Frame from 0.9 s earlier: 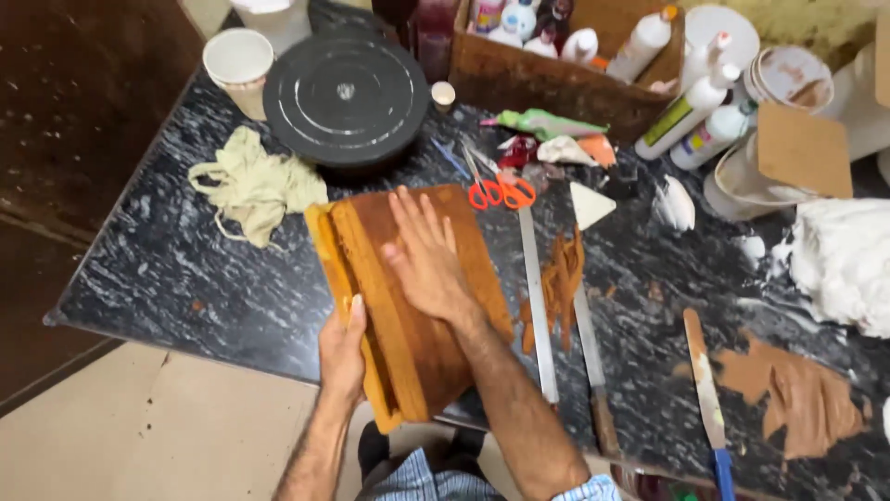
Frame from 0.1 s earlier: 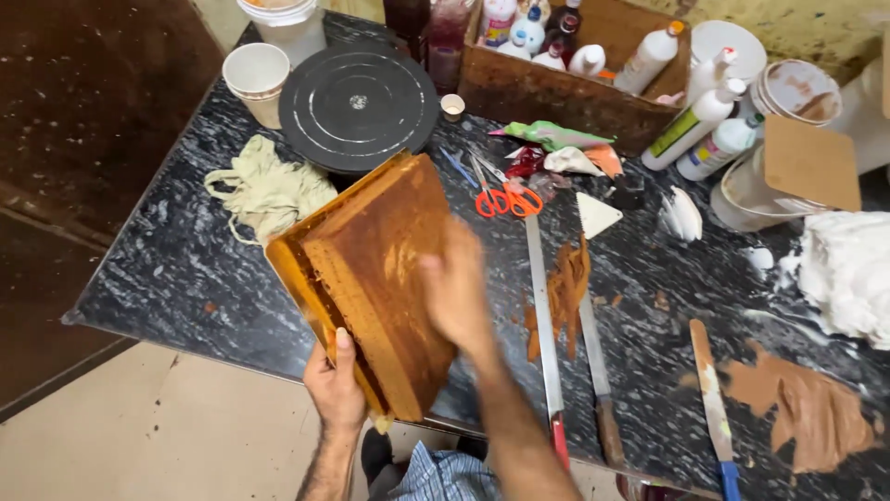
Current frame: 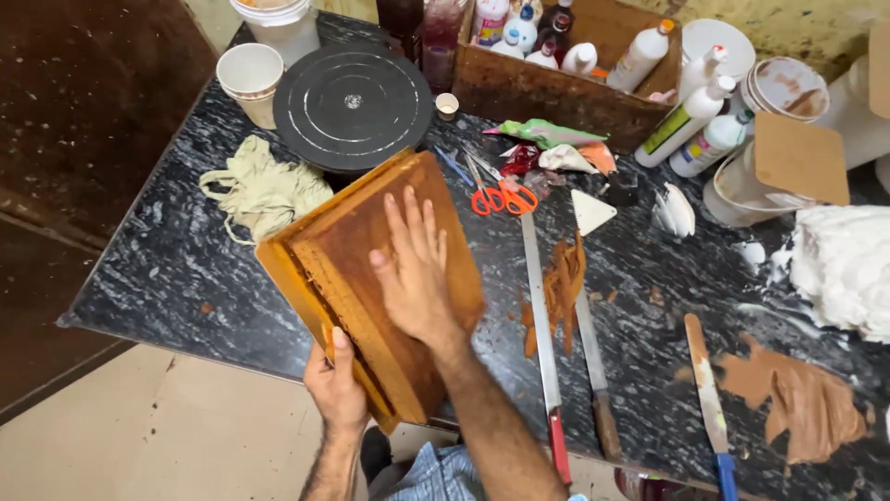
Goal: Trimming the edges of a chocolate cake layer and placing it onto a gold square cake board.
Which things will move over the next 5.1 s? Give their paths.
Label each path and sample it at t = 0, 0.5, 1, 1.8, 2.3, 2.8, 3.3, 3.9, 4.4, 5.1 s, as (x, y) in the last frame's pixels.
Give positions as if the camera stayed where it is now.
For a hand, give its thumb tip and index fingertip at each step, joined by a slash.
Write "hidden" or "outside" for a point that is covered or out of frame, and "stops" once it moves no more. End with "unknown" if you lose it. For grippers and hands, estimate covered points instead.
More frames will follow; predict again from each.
square chocolate cake layer: (389, 285) (350, 300) (385, 328) (408, 335) (394, 341) (407, 342) (397, 335) (400, 336) (400, 336) (412, 333)
gold square cake board: (369, 292) (337, 311) (385, 335) (407, 340) (397, 345) (397, 345) (397, 345) (397, 345) (401, 341) (414, 336)
long red-handled knife: (542, 334) (542, 334) (542, 334) (542, 334) (536, 324) (521, 361) (488, 370) (490, 380) (487, 335) (539, 367)
strip of cake trimming: hidden hidden hidden hidden hidden hidden hidden hidden (492, 330) (539, 324)
left hand: (339, 337)/(346, 321) (300, 349)/(314, 332) (353, 425)/(375, 416) (341, 334)/(320, 309) (416, 321)/(376, 281) (485, 318)/(478, 283) (477, 323)/(473, 288) (480, 324)/(476, 290) (483, 323)/(479, 290) (484, 318)/(477, 284)
right hand: (383, 256)/(400, 205) (392, 318)/(405, 284) (466, 337)/(476, 312) (470, 338)/(483, 301) (510, 386)/(528, 351) (526, 464)/(531, 464) (496, 470)/(504, 473) (494, 476)/(502, 474) (490, 440)/(497, 439) (535, 457)/(539, 460)

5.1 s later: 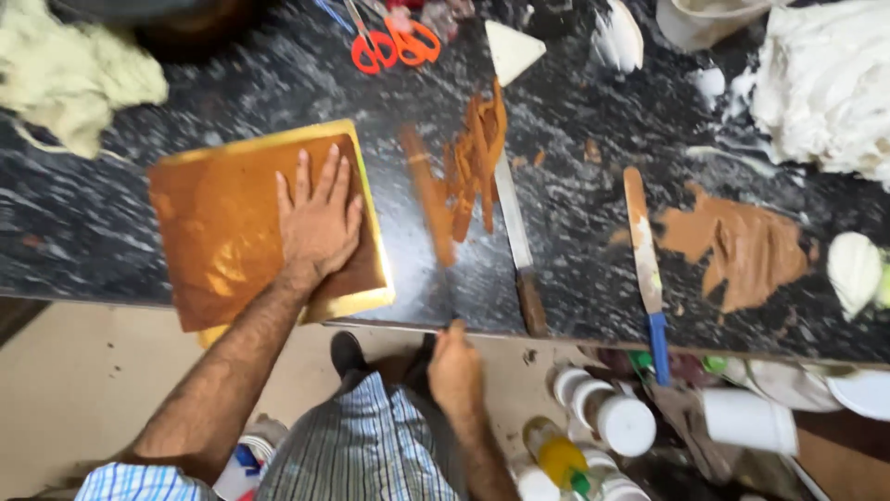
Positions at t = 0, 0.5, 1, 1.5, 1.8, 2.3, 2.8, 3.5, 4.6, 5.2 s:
square chocolate cake layer: (264, 230) (267, 241) (268, 243) (267, 238) (268, 238) (273, 242) (263, 243) (274, 209) (270, 216) (255, 219)
gold square cake board: (275, 231) (276, 241) (279, 237) (279, 237) (279, 237) (281, 242) (261, 248) (262, 221) (277, 233) (246, 237)
long red-handled knife: (438, 244) (401, 245) (375, 234) (379, 227) (389, 269) (453, 208) (416, 218) stops
strip of cake trimming: (427, 195) (460, 179) stops
left hand: (357, 198)/(343, 156) (359, 195)/(346, 153) (355, 190)/(347, 154) (353, 188)/(345, 150) (359, 190)/(348, 152) (366, 238)/(331, 188) (170, 323)/(178, 339) (178, 226)/(226, 210) (169, 234)/(224, 232) (130, 237)/(194, 221)
right hand: (438, 336)/(446, 337) (419, 341)/(433, 332) (393, 332)/(403, 335) (397, 336)/(407, 339) (403, 374)/(412, 369) (433, 317)/(465, 279) (342, 257)/(384, 210) (286, 188)/(322, 144) (187, 209)/(204, 138) (308, 170)/(323, 133)

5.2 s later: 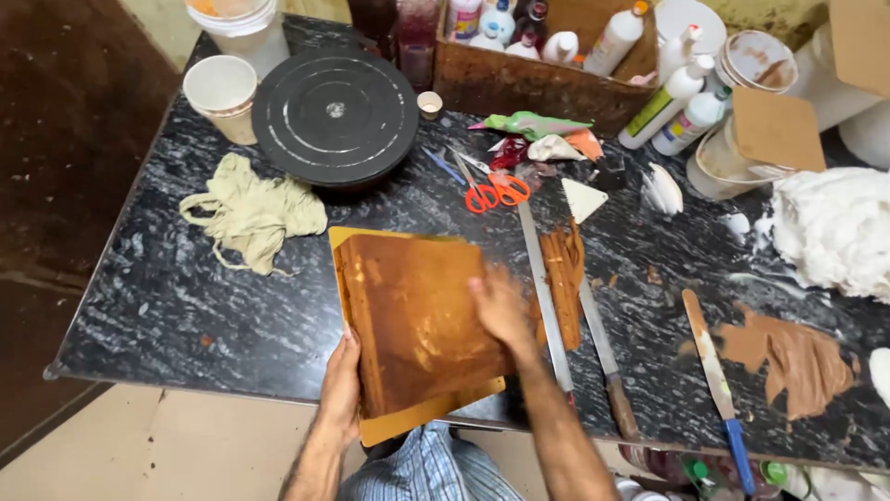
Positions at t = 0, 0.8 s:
square chocolate cake layer: (421, 320) (402, 308)
gold square cake board: (416, 334) (389, 314)
left hand: (347, 329)/(376, 319) (327, 341)/(357, 321)
right hand: (459, 284)/(469, 257) (387, 308)/(400, 242)

